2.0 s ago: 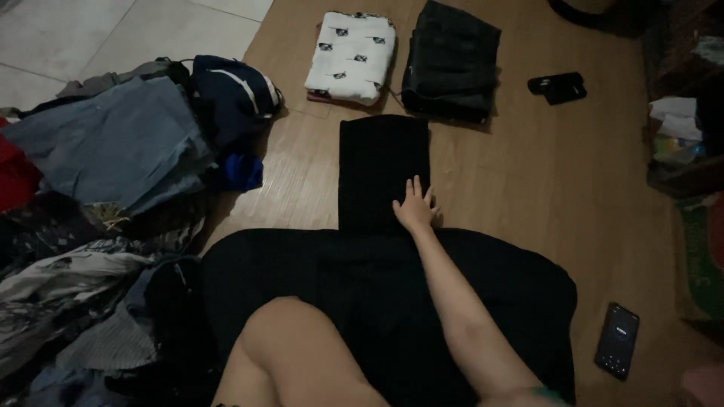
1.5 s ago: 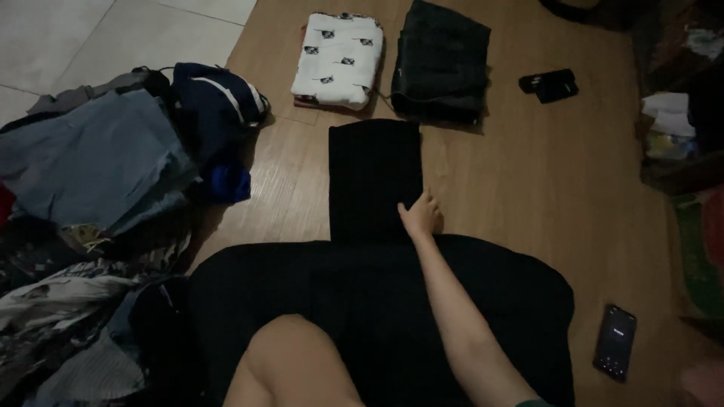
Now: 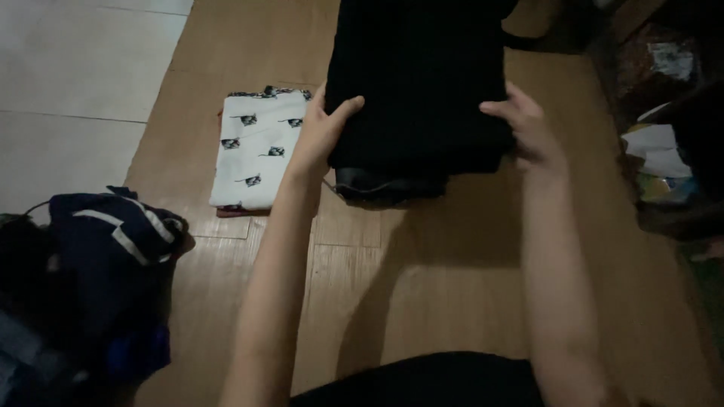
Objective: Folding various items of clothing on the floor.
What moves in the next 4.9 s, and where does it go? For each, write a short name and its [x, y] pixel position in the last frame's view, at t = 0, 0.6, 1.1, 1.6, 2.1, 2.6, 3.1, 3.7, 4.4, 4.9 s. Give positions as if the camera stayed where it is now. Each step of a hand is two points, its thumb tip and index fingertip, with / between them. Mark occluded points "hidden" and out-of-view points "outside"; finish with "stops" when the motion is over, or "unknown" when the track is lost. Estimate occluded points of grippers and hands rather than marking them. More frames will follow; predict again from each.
folded black garment: [419, 85] [396, 116] stops
left hand: [359, 100]/[356, 85] [352, 141]/[339, 128] [387, 132]/[377, 105] [385, 135]/[375, 109] [379, 176]/[368, 146] [346, 248]/[331, 222] [301, 308]/[281, 283] [164, 385]/[111, 374] [54, 399]/outside [122, 328]/[70, 309]
right hand: [482, 110]/[484, 82] [440, 137]/[446, 127] [404, 138]/[417, 113] [400, 140]/[413, 114] [389, 172]/[408, 143] [354, 250]/[374, 222] [310, 304]/[325, 266] [205, 383]/[211, 334] [94, 394]/[74, 351] [152, 297]/[133, 259]

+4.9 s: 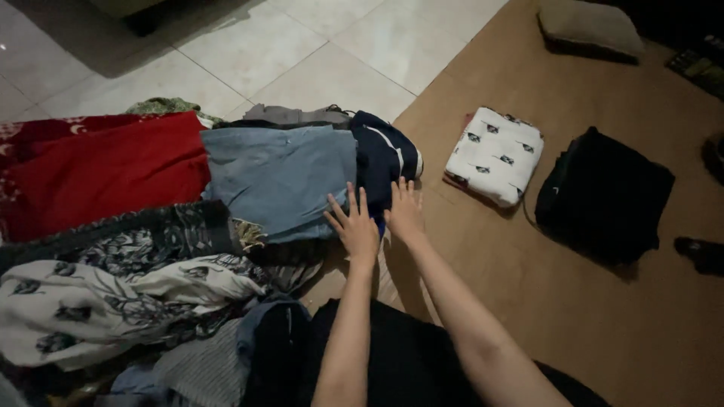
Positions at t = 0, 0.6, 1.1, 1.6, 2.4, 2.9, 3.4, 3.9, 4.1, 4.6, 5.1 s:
navy shorts with white stripes: [382, 158] [393, 163] [428, 232] [441, 257] [464, 293] [470, 304] [492, 312] [495, 319] [494, 320] [520, 319] [520, 310]
bright blue garment: [372, 223] [372, 223] [352, 246] [370, 256] [410, 280] [426, 302] stops
left hand: [371, 218]/[364, 186] [361, 212]/[362, 178] [392, 215]/[397, 189] [430, 273]/[434, 240] [464, 291]/[462, 238] [489, 299]/[491, 289] [518, 316]/[524, 298] [529, 319]/[529, 309] [530, 315]/[521, 295] [554, 306]/[583, 282] [529, 307]/[545, 289]
right hand: [384, 212]/[394, 181] [406, 196]/[399, 185] [436, 266]/[434, 262] [468, 280]/[468, 249] [507, 323]/[495, 302] [505, 319]/[531, 278] [530, 313]/[536, 297] [528, 322]/[526, 292] [541, 314]/[546, 303] [604, 303]/[599, 289] [617, 310]/[610, 292]

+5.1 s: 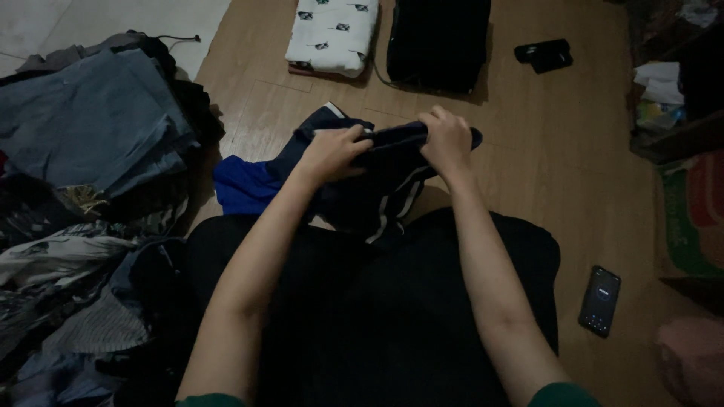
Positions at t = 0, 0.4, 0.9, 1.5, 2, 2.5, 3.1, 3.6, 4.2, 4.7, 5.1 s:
navy shorts with white stripes: [368, 172] [376, 174] [359, 145] [335, 103] [374, 132] [374, 132] [374, 132] [374, 132] [374, 132] [374, 132] [383, 137]
left hand: [364, 164]/[369, 143] [331, 152]/[342, 133] unknown
right hand: [429, 136]/[418, 124] [432, 139]/[435, 134] unknown

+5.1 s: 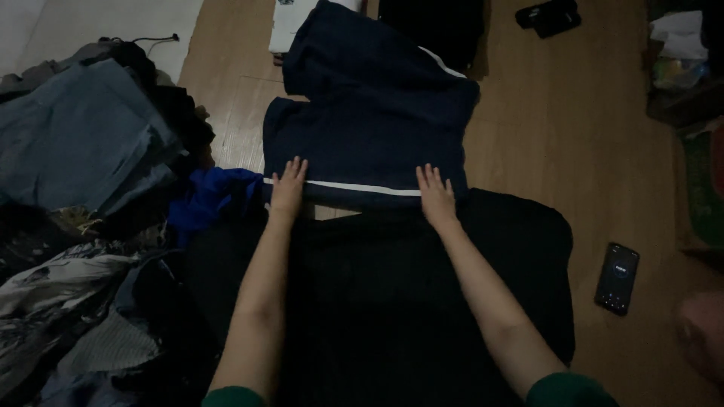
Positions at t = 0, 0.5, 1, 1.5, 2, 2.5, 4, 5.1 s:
navy shorts with white stripes: [371, 113] [372, 130] [372, 143] [395, 138] [386, 146] [385, 139] [378, 135] [378, 135]
left hand: [295, 184]/[306, 158] [263, 210]/[273, 201] [287, 105]/[292, 83] [324, 89]/[319, 83] [318, 116]/[308, 97] [304, 112]/[296, 107] [331, 125]/[323, 102] [344, 153]/[339, 131]
right hand: [428, 196]/[418, 166] [474, 209]/[445, 189] [486, 160]/[487, 154] [476, 149]/[495, 151] [462, 154]/[486, 151] [471, 117]/[486, 113] [413, 132]/[430, 110] [365, 166]/[382, 139]

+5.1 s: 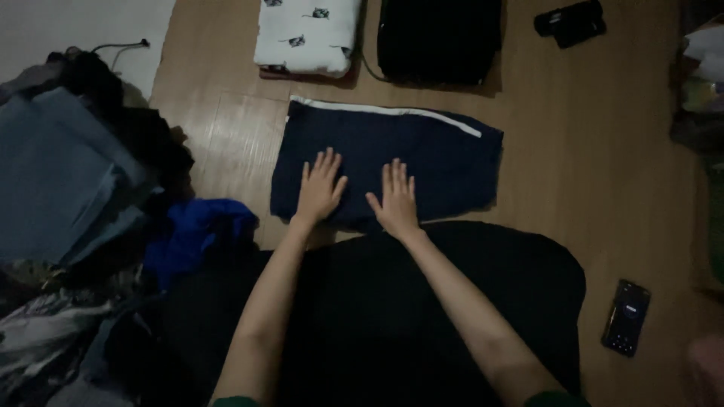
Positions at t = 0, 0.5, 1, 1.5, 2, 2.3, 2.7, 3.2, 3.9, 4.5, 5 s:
navy shorts with white stripes: [385, 162] [386, 160] [386, 167] [390, 162] [390, 162] [390, 162] [391, 163] [411, 164] [363, 170] stops
left hand: [346, 178]/[340, 153] [320, 206]/[327, 190] [309, 194]/[312, 188] [347, 190]/[338, 163] [350, 189]/[340, 160] [345, 188]/[337, 160] [346, 188]/[337, 160] [363, 185]/[353, 160] [344, 170]/[317, 141] [362, 163]/[358, 136] [381, 182]/[386, 137]
right hand: [368, 193]/[388, 162] [361, 217]/[361, 194] [372, 215]/[363, 211] [361, 195]/[367, 171] [401, 186]/[414, 155] [457, 170]/[487, 148] [463, 176]/[489, 176] [481, 141]/[506, 131] [375, 155]/[380, 128] [371, 167]/[385, 138] [396, 150]/[403, 125]

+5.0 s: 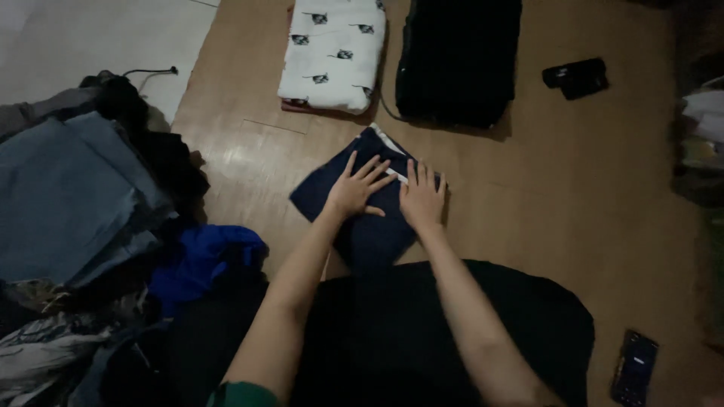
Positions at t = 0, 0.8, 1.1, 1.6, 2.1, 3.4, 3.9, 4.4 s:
navy shorts with white stripes: [368, 201] [392, 203] [393, 198] [400, 195] [401, 200] [405, 194] [405, 196] [423, 202]
left hand: [387, 214]/[395, 171] [368, 199]/[346, 174] [371, 187]/[358, 155] [371, 225]/[350, 197] [360, 242]/[338, 219] [399, 217]/[391, 189] [361, 208]/[344, 191] [395, 199]/[386, 192]
right hand: [403, 183]/[412, 160] [401, 201]/[401, 185] [390, 202]/[398, 176] [362, 156]/[364, 135] [352, 132]/[361, 128] [404, 221]/[421, 194] [430, 220]/[461, 210] [462, 208]/[458, 206]

